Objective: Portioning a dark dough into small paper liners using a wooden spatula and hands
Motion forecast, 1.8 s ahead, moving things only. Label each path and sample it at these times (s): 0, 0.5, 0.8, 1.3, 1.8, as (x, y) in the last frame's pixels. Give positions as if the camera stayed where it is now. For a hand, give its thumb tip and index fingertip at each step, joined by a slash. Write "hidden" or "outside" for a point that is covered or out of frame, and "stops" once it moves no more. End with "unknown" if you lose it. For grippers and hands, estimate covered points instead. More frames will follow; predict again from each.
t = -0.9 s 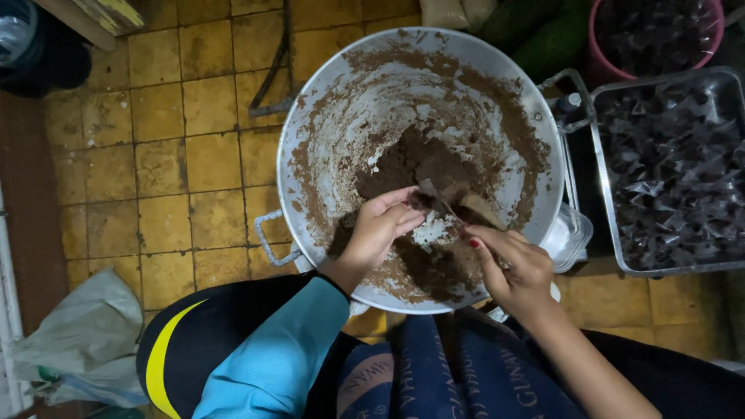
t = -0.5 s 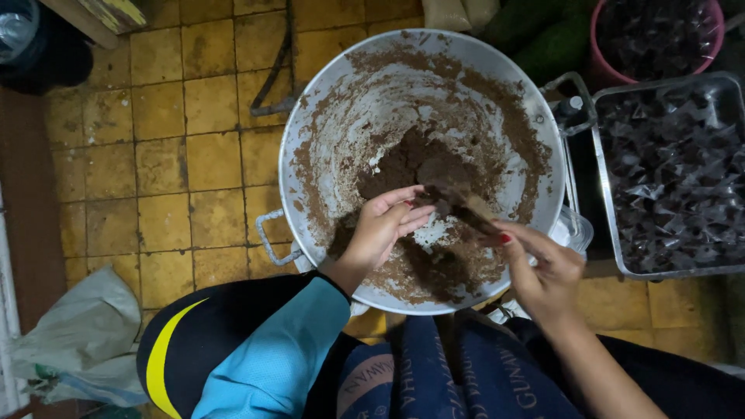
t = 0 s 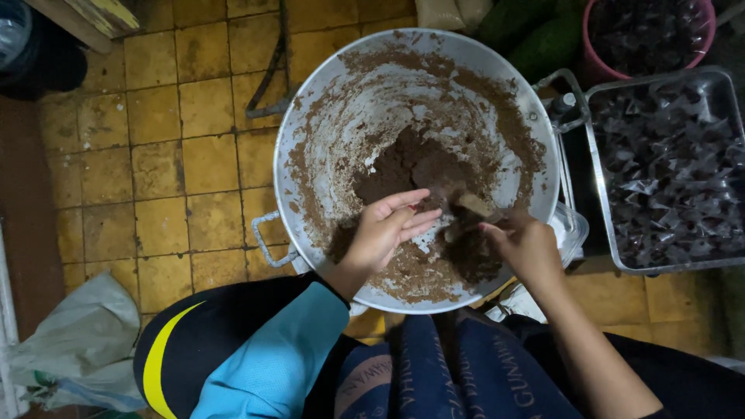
small spatula: (480, 221) (485, 206) stops
small clear liner with dark dough: (424, 206) (451, 227) (456, 231) (461, 228) (462, 231)
left hand: (412, 211)/(427, 192) (429, 227)/(451, 212) (436, 234)/(460, 216) (460, 252)/(464, 216) (451, 226)/(458, 212)
right hand: (476, 227)/(493, 226) (468, 237)/(464, 237) (471, 231)/(467, 229) (474, 228)/(477, 223) (465, 232)/(473, 213)

